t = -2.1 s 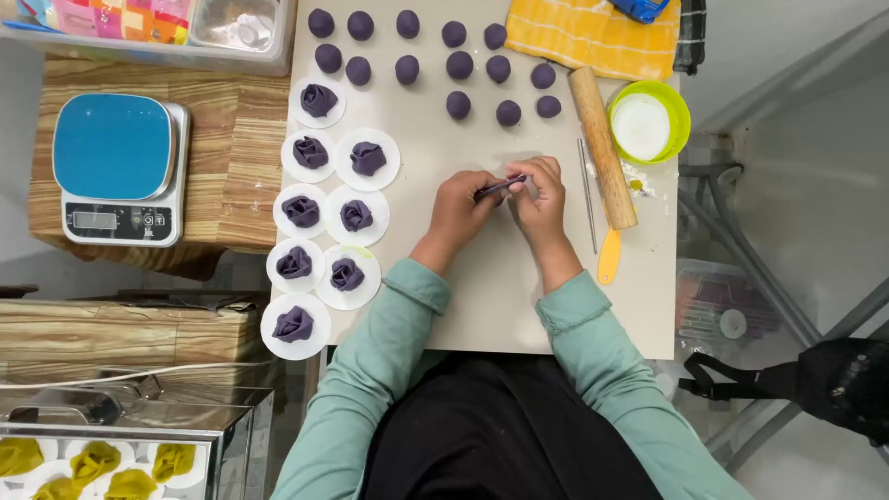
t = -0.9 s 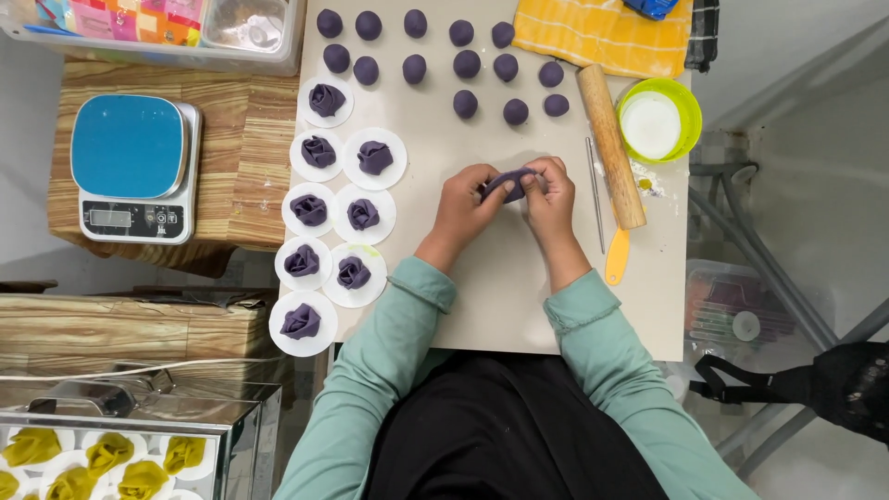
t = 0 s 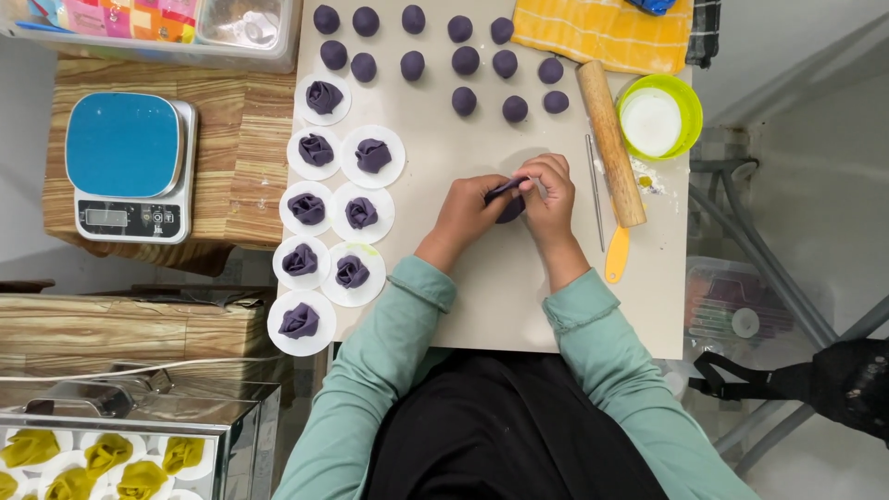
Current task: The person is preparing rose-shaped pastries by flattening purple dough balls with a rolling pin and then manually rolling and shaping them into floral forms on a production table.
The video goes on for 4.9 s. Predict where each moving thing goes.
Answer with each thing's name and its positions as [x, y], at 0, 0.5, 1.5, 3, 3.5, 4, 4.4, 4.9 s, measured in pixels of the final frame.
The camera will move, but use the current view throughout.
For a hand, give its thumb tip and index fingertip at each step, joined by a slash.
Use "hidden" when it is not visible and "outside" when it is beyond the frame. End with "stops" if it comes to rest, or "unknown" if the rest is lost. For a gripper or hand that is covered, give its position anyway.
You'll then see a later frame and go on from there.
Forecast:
left hand: [512, 194]/[516, 191] [512, 198]/[515, 195] [516, 187]/[511, 171] [498, 166]/[500, 170] [504, 174]/[502, 177] [507, 179]/[505, 177] [504, 176]/[502, 178] [500, 173]/[498, 180]
right hand: [520, 184]/[514, 178] [524, 192]/[503, 175] [515, 173]/[516, 178] [513, 178]/[515, 156] [522, 182]/[524, 152] [512, 176]/[514, 179] [512, 175]/[512, 187] [515, 173]/[513, 179]

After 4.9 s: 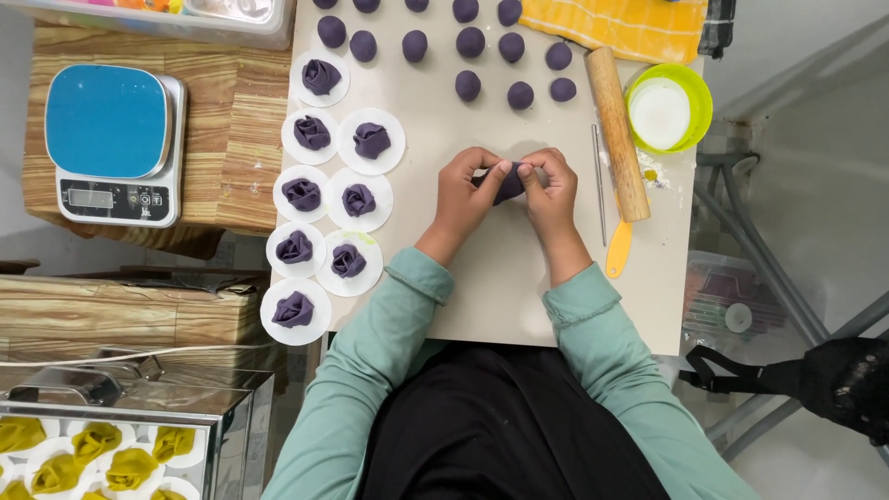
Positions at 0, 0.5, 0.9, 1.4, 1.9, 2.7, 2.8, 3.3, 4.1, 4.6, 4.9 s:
flat purple dough disc: [504, 182] [499, 172] [505, 170] [505, 178] [504, 187] [500, 175] [500, 177] [498, 176] [499, 171] [496, 166] [494, 175]
right hand: [521, 163]/[518, 168] [516, 164]/[510, 163] [519, 163]/[519, 173] [526, 165]/[525, 162] [519, 165]/[517, 163] [513, 163]/[514, 168] [504, 166]/[510, 175] [520, 158]/[520, 161] [537, 163]/[515, 144] [526, 160]/[517, 147] [511, 164]/[516, 170]

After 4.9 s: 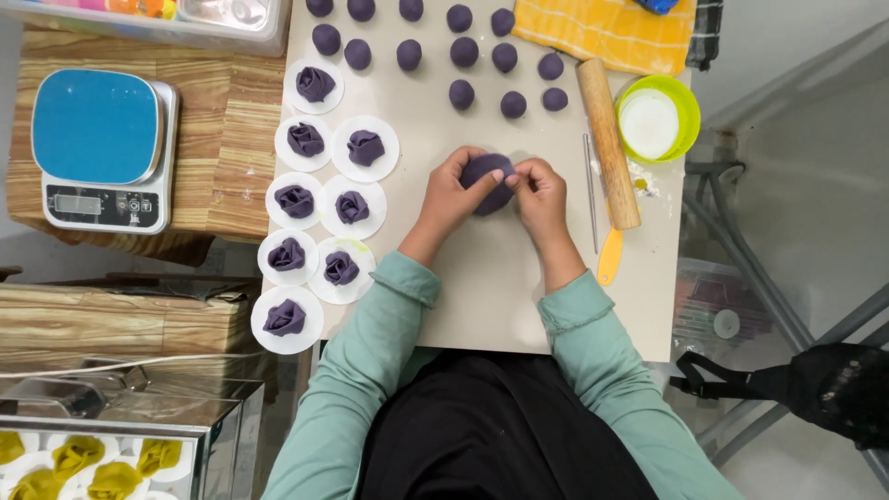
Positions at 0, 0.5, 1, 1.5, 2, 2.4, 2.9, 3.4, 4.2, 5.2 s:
left hand: [501, 174]/[492, 161] [501, 175]/[496, 161] [502, 181]/[500, 164] [497, 175]/[494, 176] [502, 173]/[497, 173] [501, 176]/[498, 169] [504, 192]/[504, 170] [495, 171]/[497, 166] [495, 171]/[495, 171] [507, 200]/[511, 173]
right hand: [504, 172]/[509, 177] [513, 167]/[513, 179] [504, 174]/[508, 177] [507, 172]/[507, 150] [511, 175]/[515, 144] [497, 175]/[501, 180] [509, 173]/[508, 174] [507, 169]/[506, 152] [501, 176]/[503, 176] [501, 176]/[501, 177]

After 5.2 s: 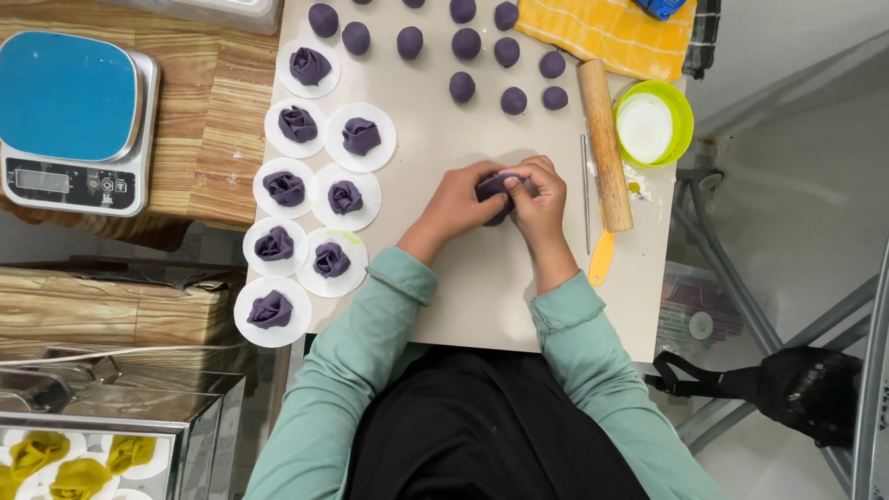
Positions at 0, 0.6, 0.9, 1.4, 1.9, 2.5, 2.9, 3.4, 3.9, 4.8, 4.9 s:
flat purple dough disc: [497, 192] [493, 174] [494, 179] [493, 178] [488, 190] [487, 174] [488, 171] [495, 168] [493, 169] [497, 175] [497, 176]
left hand: [506, 198]/[511, 172] [498, 174]/[496, 167] [498, 177]/[497, 172] [502, 171]/[502, 170] [495, 169]/[494, 178] [489, 167]/[488, 170] [496, 176]/[489, 161] [498, 174]/[493, 169] [495, 168]/[493, 163] [498, 184]/[504, 159] [494, 177]/[500, 164]
right hand: [502, 174]/[501, 175] [506, 166]/[507, 181] [519, 166]/[508, 161] [526, 166]/[513, 150] [514, 165]/[505, 156] [500, 170]/[504, 175] [505, 179]/[506, 167] [501, 171]/[504, 167] [510, 167]/[504, 163] [511, 164]/[513, 166] [507, 167]/[512, 161]

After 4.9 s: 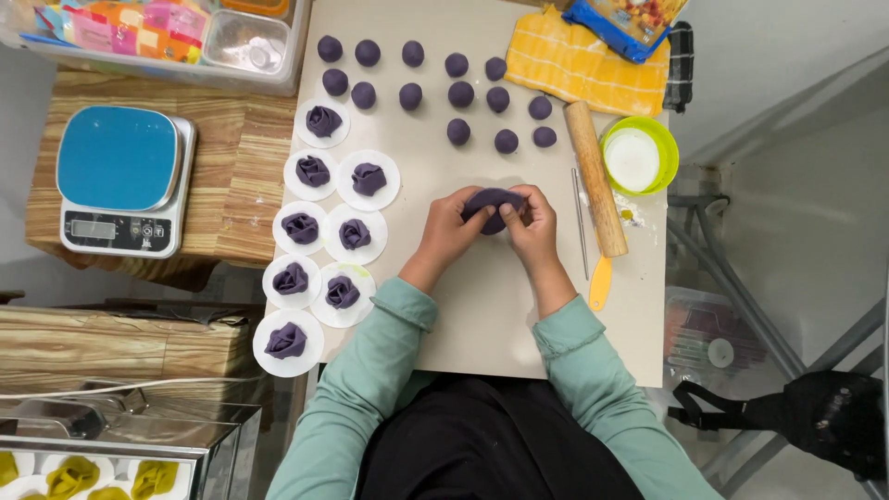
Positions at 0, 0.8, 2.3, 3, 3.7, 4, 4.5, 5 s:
flat purple dough disc: [493, 208] [492, 212] [479, 236] stops
wooden rolling pin: [596, 178] [596, 178] [596, 178] [596, 178] [600, 179] [518, 200] [476, 220] [473, 250]
left hand: [490, 209]/[494, 197] [492, 215]/[496, 205] outside outside [276, 404]/[276, 298] [365, 245]/[321, 191] [464, 181]/[443, 140] [457, 244]/[435, 204]
right hand: [502, 200]/[507, 194] [503, 200]/[503, 203] [492, 204]/[514, 172] [488, 205]/[510, 173] [594, 208]/[613, 193] [535, 236]/[545, 205] [493, 205]/[500, 165] [486, 270]/[506, 226]

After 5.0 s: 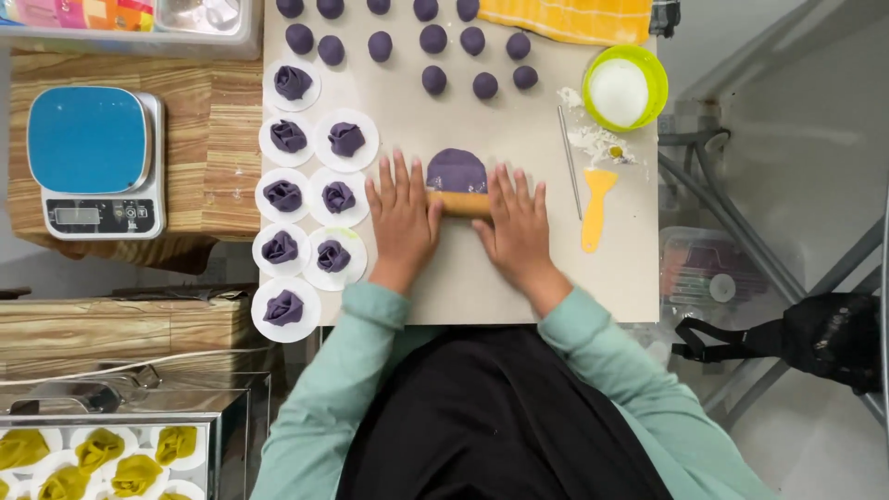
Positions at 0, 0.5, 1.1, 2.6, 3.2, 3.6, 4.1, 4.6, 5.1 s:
wooden rolling pin: [460, 204] [460, 154] [471, 198] [485, 185] [474, 176] [473, 180] [482, 198] [473, 174] [490, 204]
left hand: [442, 199]/[416, 160] [448, 117]/[417, 76] [435, 209]/[420, 171] [422, 186]/[399, 146] [457, 155]/[425, 116] [452, 155]/[417, 118] [471, 199]/[432, 158] [458, 153]/[414, 115] [476, 227]/[440, 182]
right hand: [474, 223]/[491, 175] [476, 124]/[488, 77] [511, 220]/[499, 193] [515, 192]/[506, 174] [488, 153]/[484, 120] [487, 155]/[488, 114] [499, 193]/[504, 158] [488, 145]/[492, 108] [505, 214]/[510, 176]

